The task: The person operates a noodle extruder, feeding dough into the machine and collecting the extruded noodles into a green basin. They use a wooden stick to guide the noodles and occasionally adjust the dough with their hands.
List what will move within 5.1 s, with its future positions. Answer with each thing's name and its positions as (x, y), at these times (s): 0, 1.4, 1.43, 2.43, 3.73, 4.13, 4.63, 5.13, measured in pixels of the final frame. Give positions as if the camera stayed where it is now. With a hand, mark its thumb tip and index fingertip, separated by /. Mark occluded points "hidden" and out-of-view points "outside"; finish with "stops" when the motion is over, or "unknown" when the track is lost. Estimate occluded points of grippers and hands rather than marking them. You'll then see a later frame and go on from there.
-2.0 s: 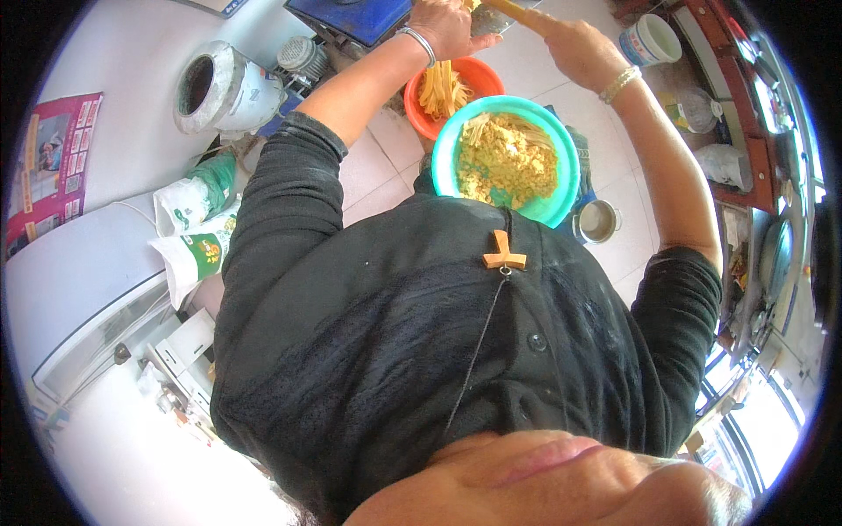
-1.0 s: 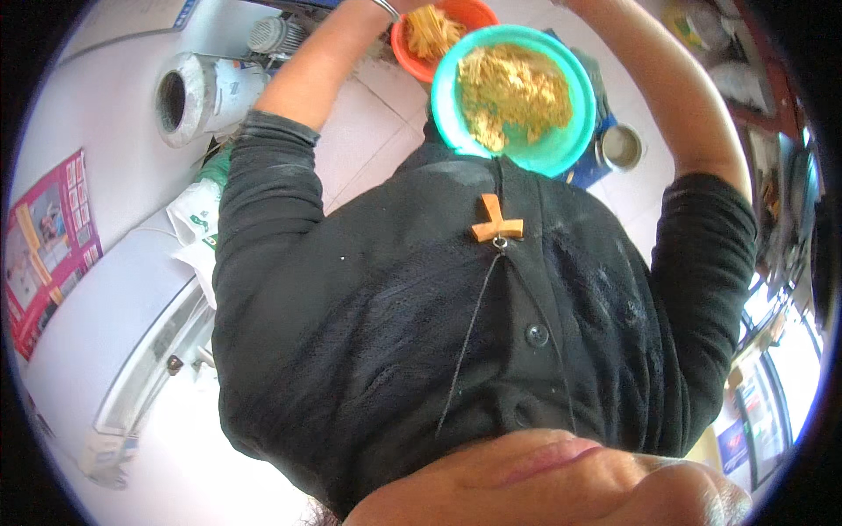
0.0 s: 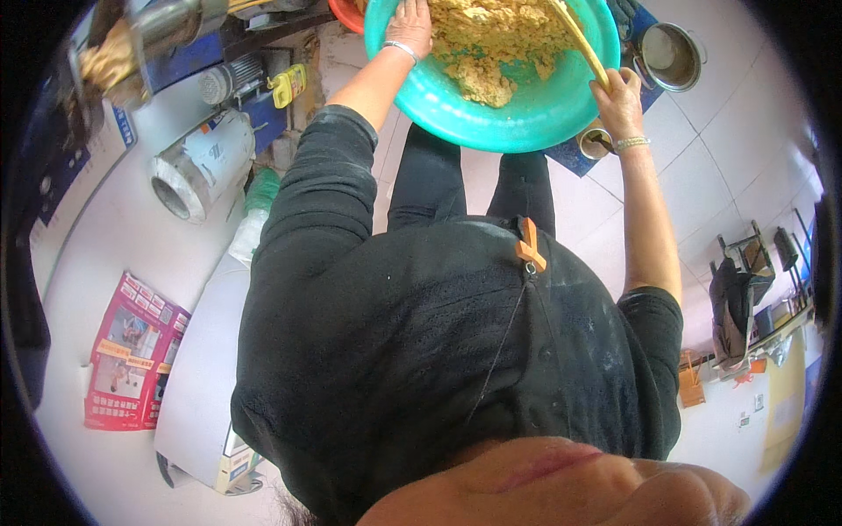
wooden stick: (579, 39) (584, 52) (584, 53) (584, 58) hidden hidden (577, 74) hidden
lump of yellow dough: (483, 82) (485, 81) (486, 82) (529, 106) (530, 90) (498, 85) (515, 89) (490, 94)
left hand: (427, 28)/(416, 1) (471, 53)/(451, 36) (477, 59)/(459, 44) (527, 94)/(527, 86) (539, 92)/(542, 81) (496, 104)/(510, 97) (526, 94)/(523, 86) (504, 93)/(500, 83)
right hand: (594, 81)/(602, 73) (581, 85)/(589, 74) (581, 85)/(588, 74) (578, 79)/(585, 72) (583, 69)/(586, 68) stops

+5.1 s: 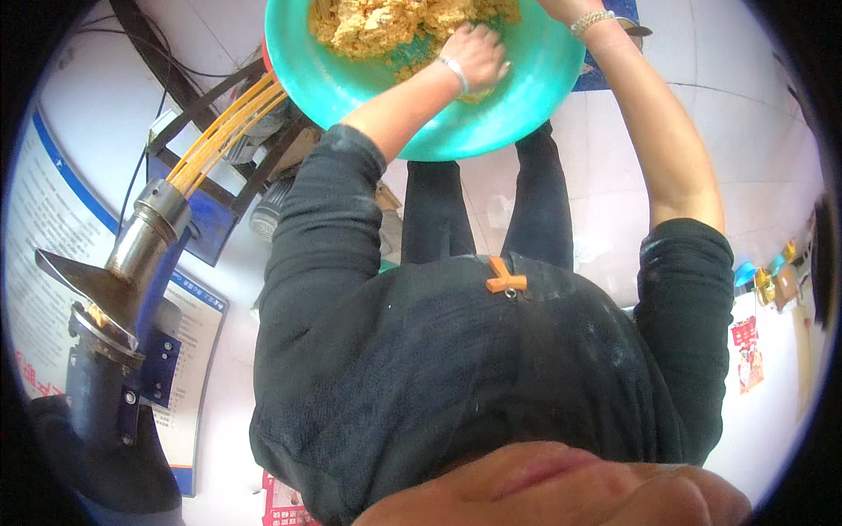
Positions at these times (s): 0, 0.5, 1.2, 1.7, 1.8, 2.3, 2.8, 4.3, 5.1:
lump of yellow dough: (482, 75) (492, 69) (474, 90) (491, 68) (493, 65) (471, 72) (477, 67) (504, 57) (474, 40)
left hand: (498, 63)/(488, 57) (511, 45)/(501, 40) (481, 84)/(477, 69) (496, 51)/(475, 45) (499, 47)/(477, 47) (439, 63)/(428, 66) (428, 51)/(423, 59) (505, 71)/(487, 58) (488, 43)/(477, 34)

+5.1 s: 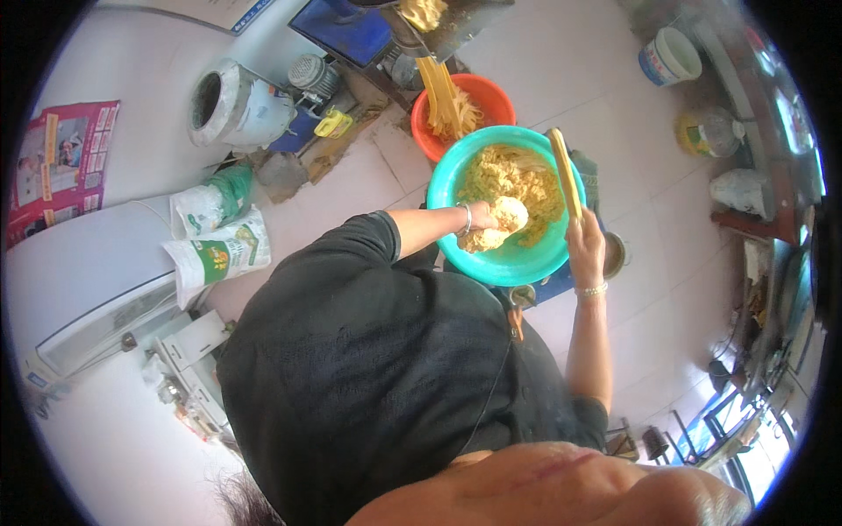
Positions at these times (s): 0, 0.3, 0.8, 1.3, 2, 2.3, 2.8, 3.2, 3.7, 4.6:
wooden stick: (566, 175) (486, 44) (479, 37) (457, 23) (461, 18) (469, 12) (457, 17) (471, 23) (465, 21) (454, 22)
lump of yellow dough: (496, 222) (504, 221) (515, 211) (521, 209) (520, 220) (518, 212) (520, 207) (513, 210) (514, 215) (514, 201)
left hand: (497, 230)/(499, 223) (511, 211)/(513, 217) (519, 210)/(530, 209) (520, 213)/(533, 199) (526, 194)/(545, 211) (529, 206)/(541, 202) (529, 202)/(541, 191) (513, 213)/(533, 204) (520, 197)/(539, 209) (522, 189)/(536, 179)
right hand: (569, 220)/(572, 208) (531, 90)/(516, 55) (507, 64)/(477, 27) (492, 53)/(470, 25) (492, 41)/(481, 20) (495, 39)/(484, 18) (489, 43)/(473, 19) (491, 46)/(483, 21) (486, 39)/(475, 18) (479, 62)/(470, 31)

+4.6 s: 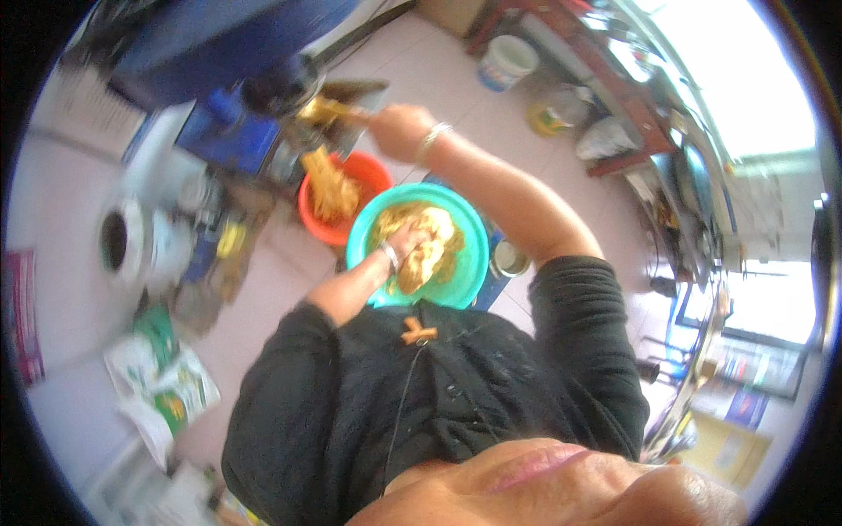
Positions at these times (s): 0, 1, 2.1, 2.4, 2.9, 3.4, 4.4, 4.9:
left hand: (428, 235)/(436, 222) (426, 229)/(434, 226) (428, 220)/(449, 227) (432, 224)/(446, 229) (420, 214)/(440, 222) (431, 231)/(441, 224) (420, 215)/(439, 215) (423, 214)/(443, 213)
right hand: (373, 144)/(358, 118) (380, 125)/(351, 102) (385, 119)/(363, 103) (382, 115)/(353, 103) (389, 131)/(369, 113) (377, 133)/(356, 110) (387, 134)/(359, 111) (383, 129)/(362, 108)

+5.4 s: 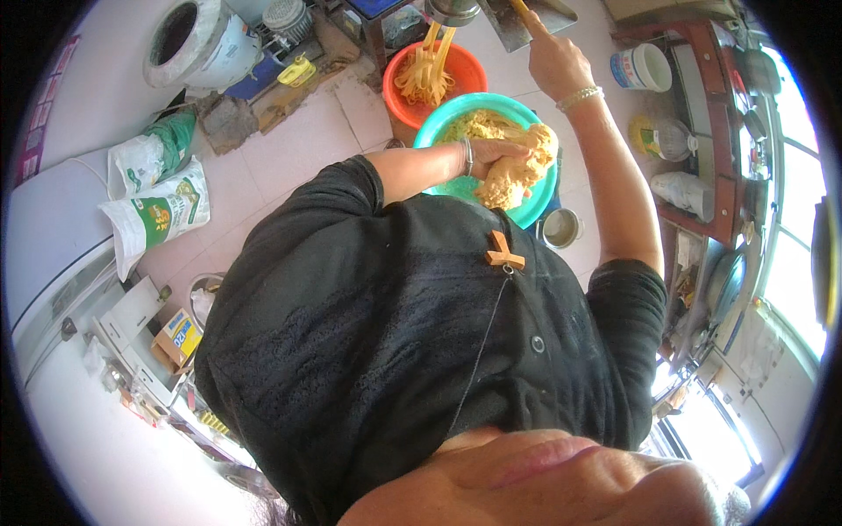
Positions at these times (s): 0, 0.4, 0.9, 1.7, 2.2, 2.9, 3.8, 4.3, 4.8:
wooden stick: (524, 12) (545, 29) (531, 18) (535, 19) (522, 18) (595, 27) (594, 38) (565, 18) (545, 5)
lump of yellow dough: (518, 168) (522, 166) (520, 162) (525, 156) (526, 154) (556, 99) (531, 32) (528, 19) (523, 17)
left hand: (528, 150)/(542, 160) (535, 158)/(547, 157) (529, 155)/(542, 151) (531, 146)/(544, 138) (533, 146)/(546, 137) (548, 87)/(563, 80) (507, 3)/(546, 1) (545, 25)/(552, 28) (528, 10)/(555, 23)
right hand: (539, 44)/(530, 15) (560, 46)/outside (554, 45)/outside (554, 46)/(544, 16) (544, 39)/(530, 14) (610, 57)/(603, 27) (620, 64)/(600, 20) (599, 48)/(579, 18) (577, 30)/(551, 5)

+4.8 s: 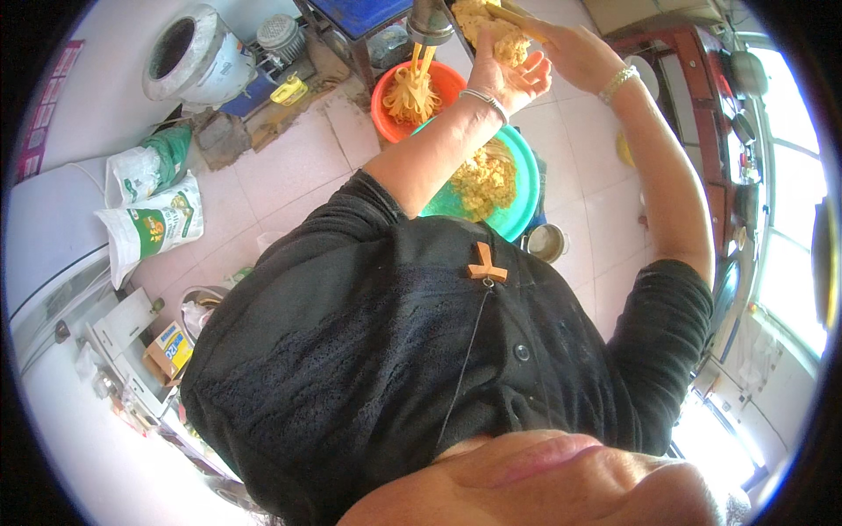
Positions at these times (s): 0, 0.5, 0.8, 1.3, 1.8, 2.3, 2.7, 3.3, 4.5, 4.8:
wooden stick: (514, 18) (512, 16) (532, 4) (511, 14) (514, 13) (516, 19) (501, 12) stops
left hand: (497, 24)/(525, 35) (512, 27)/(514, 29) (502, 24)/(522, 37) (494, 28)/(533, 46) (525, 115)/(529, 109) (501, 85)/(523, 62) (498, 83)/(521, 60) (495, 104)/(514, 70) (498, 57)/(481, 13) (504, 56)/(484, 20)
right hand: (546, 40)/(520, 18) (550, 40)/(523, 14) (571, 32)/(555, 5) (545, 47)/(523, 15) (558, 40)/(529, 9) (537, 34)/(519, 16) (525, 30)/(497, 8) (513, 25)/outside (558, 32)/(496, 5) (547, 29)/(499, 4)

